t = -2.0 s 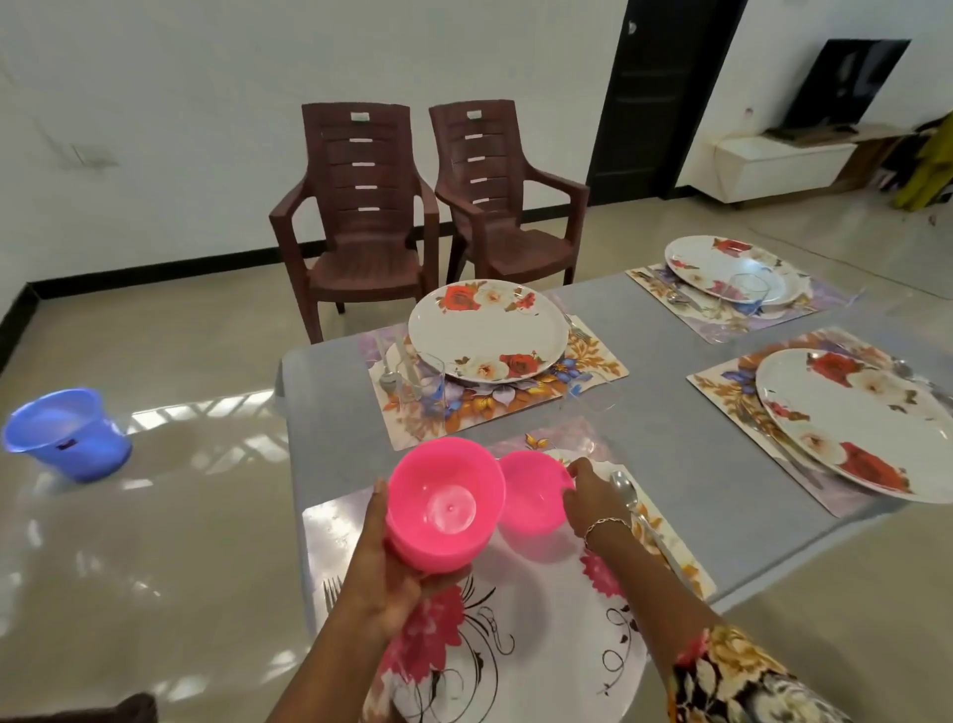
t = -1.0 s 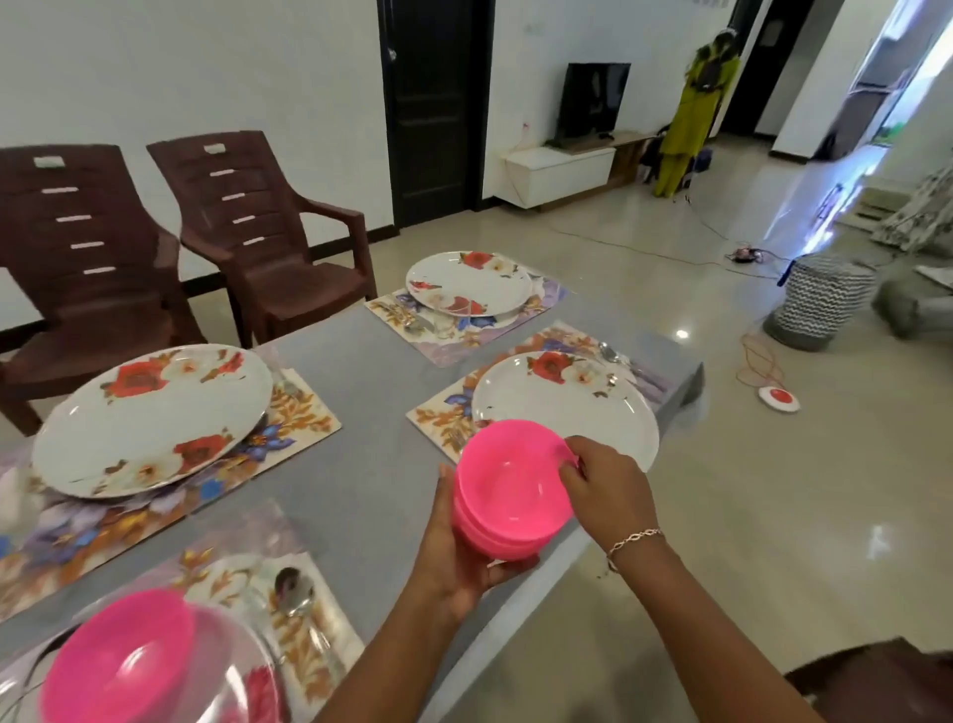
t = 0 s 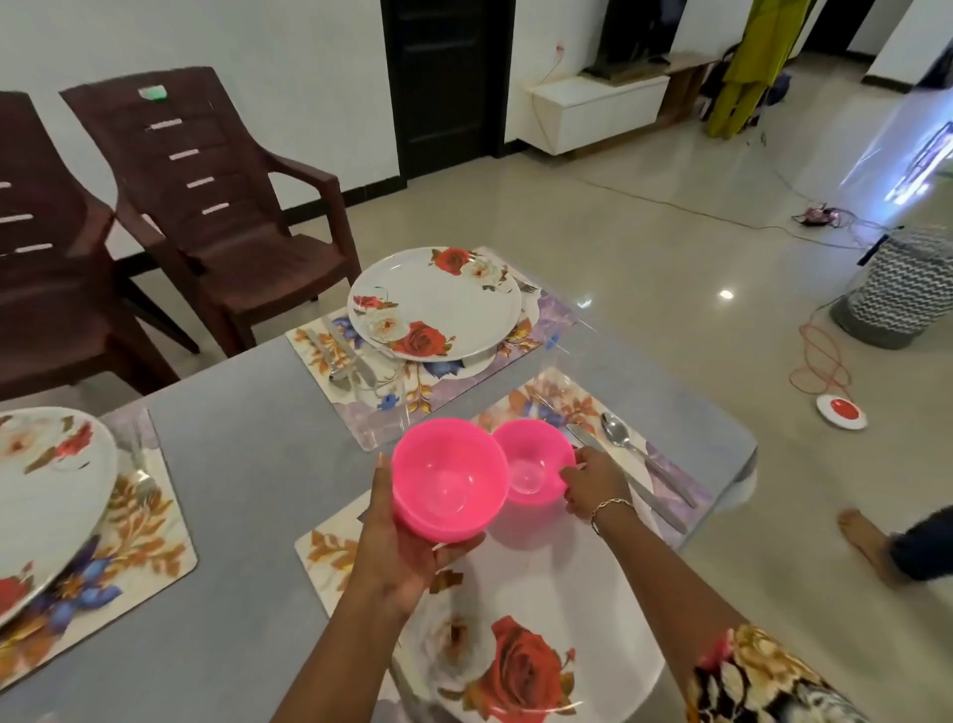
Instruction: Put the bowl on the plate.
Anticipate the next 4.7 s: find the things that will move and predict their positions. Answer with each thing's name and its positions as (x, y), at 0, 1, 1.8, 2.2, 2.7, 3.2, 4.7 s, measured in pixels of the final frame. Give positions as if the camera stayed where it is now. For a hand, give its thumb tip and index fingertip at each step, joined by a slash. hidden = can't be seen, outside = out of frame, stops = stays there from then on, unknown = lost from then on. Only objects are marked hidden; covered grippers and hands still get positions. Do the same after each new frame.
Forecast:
pink plastic bowl: (448, 477) (842, 362) (748, 205) (663, 157) (558, 149) (432, 138) (415, 361)
pink plastic bowl: hidden hidden (724, 226) (662, 177) (560, 175) (441, 173) (490, 303)
left hand: (391, 458)/(439, 459) (847, 322)/(850, 349) (717, 202)/(727, 208) (653, 164)/(657, 168) (549, 165)/(550, 166) (429, 162)/(426, 166) (524, 261)/(504, 274)
right hand: (567, 473)/(558, 462) (925, 349)/(890, 347) (788, 182)/(768, 184) (681, 141)/(667, 143) (560, 131)/(556, 137) (429, 115)/(422, 133) (394, 320)/(396, 330)

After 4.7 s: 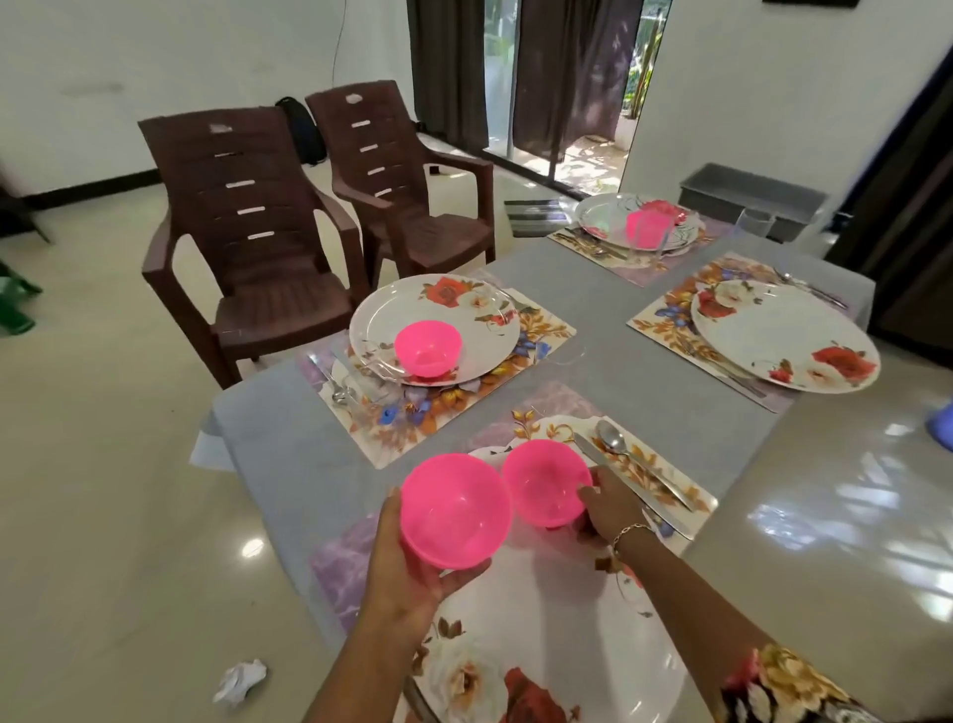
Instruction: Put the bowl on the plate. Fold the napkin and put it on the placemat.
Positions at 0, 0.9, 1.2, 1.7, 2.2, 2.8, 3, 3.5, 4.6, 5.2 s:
pink plastic bowl: (545, 483) (507, 471) (507, 471) hidden hidden hidden hidden hidden hidden hidden
pink plastic bowl: (454, 510) (846, 421) (891, 383) (797, 307) (745, 299) (726, 296) (726, 296) hidden hidden hidden
left hand: (403, 487)/(435, 492) (836, 386)/(856, 403) (844, 343)/(874, 365) (762, 283)/(777, 290) (747, 268)/(759, 272) (861, 218)/(873, 221) (872, 204)/(881, 209) (843, 162)/(852, 165) (788, 183)/(795, 186) (783, 192)/(790, 195)
right hand: (583, 487)/(576, 482) (907, 419)/(896, 410) (952, 385)/(933, 380) (834, 300)/(824, 299) (783, 286)/(771, 280) (890, 253)/(884, 255) (914, 240)/(908, 241) (891, 190)/(891, 189) (798, 209)/(789, 214) (793, 223)/(787, 227)

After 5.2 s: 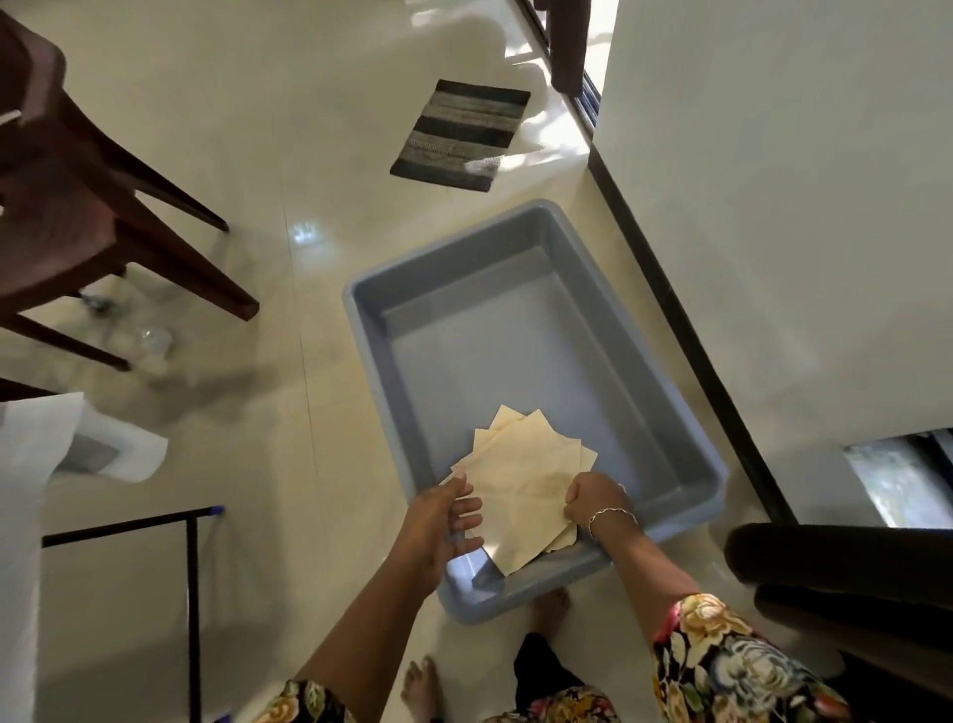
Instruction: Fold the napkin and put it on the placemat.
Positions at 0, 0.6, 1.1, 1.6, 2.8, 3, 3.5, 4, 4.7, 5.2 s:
beige napkin: (520, 489) (513, 487) (516, 481) (518, 484) (382, 384) (315, 313) (16, 156) outside outside outside
left hand: (465, 474)/(479, 494) (438, 486)/(455, 506) (477, 507)/(484, 512) (477, 500)/(478, 492) (330, 430)/(330, 393) (258, 348)/(252, 271) unknown
right hand: (575, 505)/(570, 499) (560, 490)/(563, 469) (562, 461)/(568, 440) (576, 489)/(577, 472) (347, 322)/(341, 327) (192, 233)/(170, 241) outside unknown

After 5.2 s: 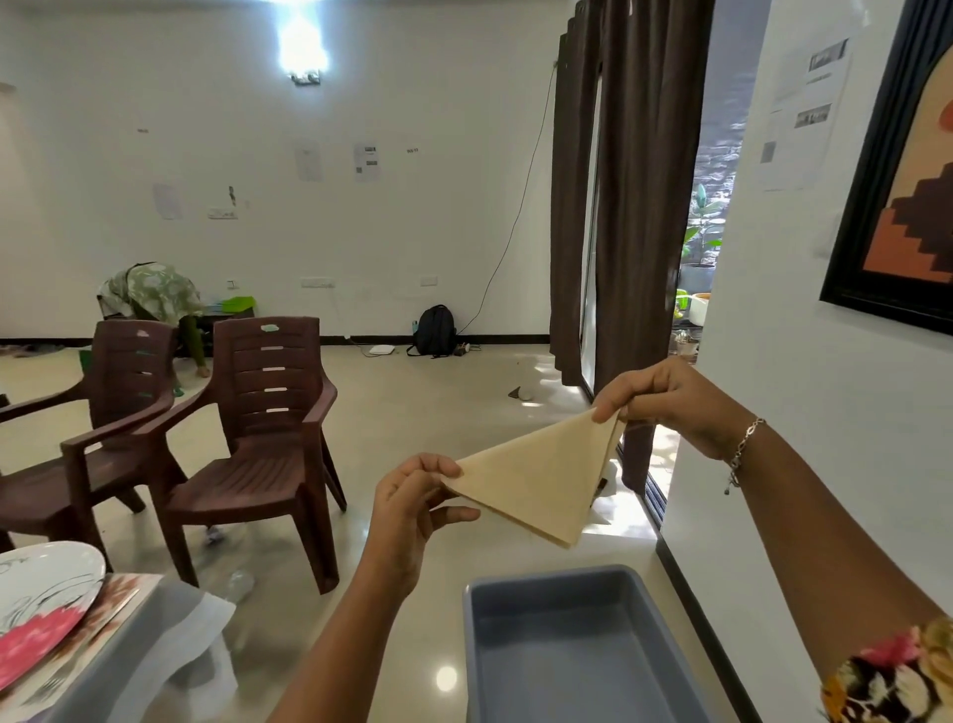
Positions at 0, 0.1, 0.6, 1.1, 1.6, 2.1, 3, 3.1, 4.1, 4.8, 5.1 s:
beige napkin: (545, 476) (540, 476) (484, 526) (444, 544) (438, 516) (371, 525) (155, 502) (166, 492) (124, 423) outside outside
left hand: (454, 471)/(461, 479) (456, 468)/(456, 475) (463, 458)/(474, 457) (460, 447)/(467, 447) (411, 437)/(415, 433) (291, 510)/(295, 505) (140, 487)/(142, 485) (150, 479)/(150, 477) (86, 442)/(85, 438) outside outside
right hand: (619, 407)/(591, 406) (602, 408)/(583, 409) (523, 449)/(514, 445) (455, 479)/(459, 480) (494, 534)/(492, 528) (415, 480)/(409, 481) (189, 471)/(186, 467) (186, 479)/(180, 483) (129, 414)/(127, 413) outside outside

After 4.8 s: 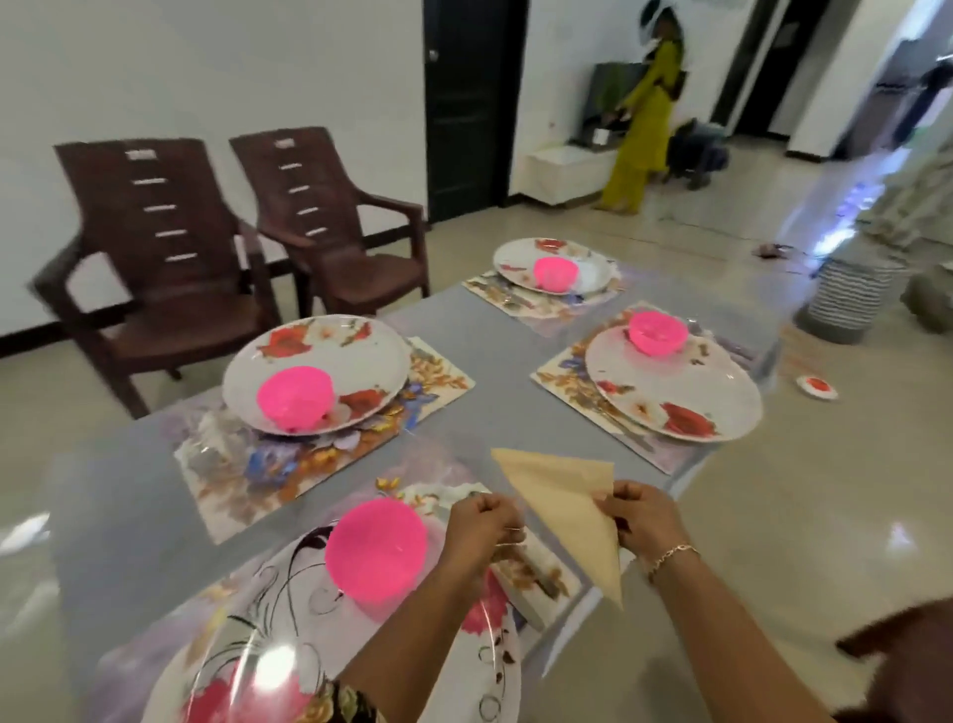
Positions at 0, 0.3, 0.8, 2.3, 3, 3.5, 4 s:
beige napkin: (570, 505) (543, 471) (537, 481) hidden hidden hidden hidden
left hand: (517, 513)/(517, 512) (506, 485)/(512, 481) (507, 478)/(506, 476) unknown
right hand: (594, 508)/(595, 504) (563, 474)/(562, 468) (555, 465)/(560, 462) unknown

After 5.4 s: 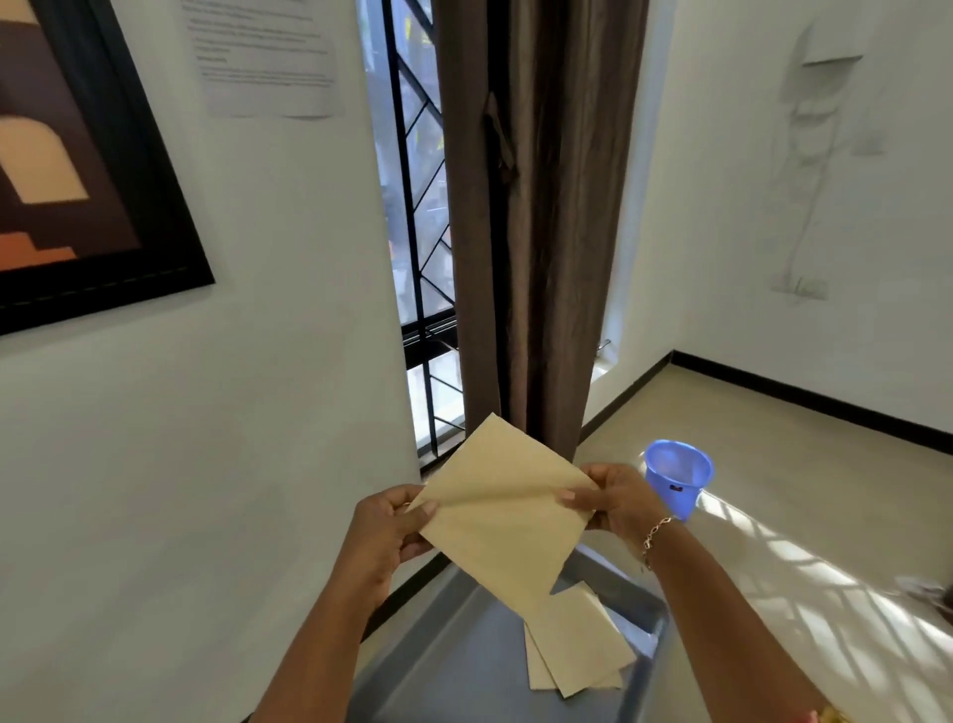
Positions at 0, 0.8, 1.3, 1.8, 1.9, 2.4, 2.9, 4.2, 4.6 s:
beige napkin: (505, 510) (502, 574) outside hidden hidden hidden hidden hidden hidden
left hand: (433, 505)/(439, 495) (406, 518)/(422, 525) (607, 698)/(606, 666) unknown
right hand: (558, 502)/(560, 494) (573, 558)/(573, 553) outside/(732, 695) unknown

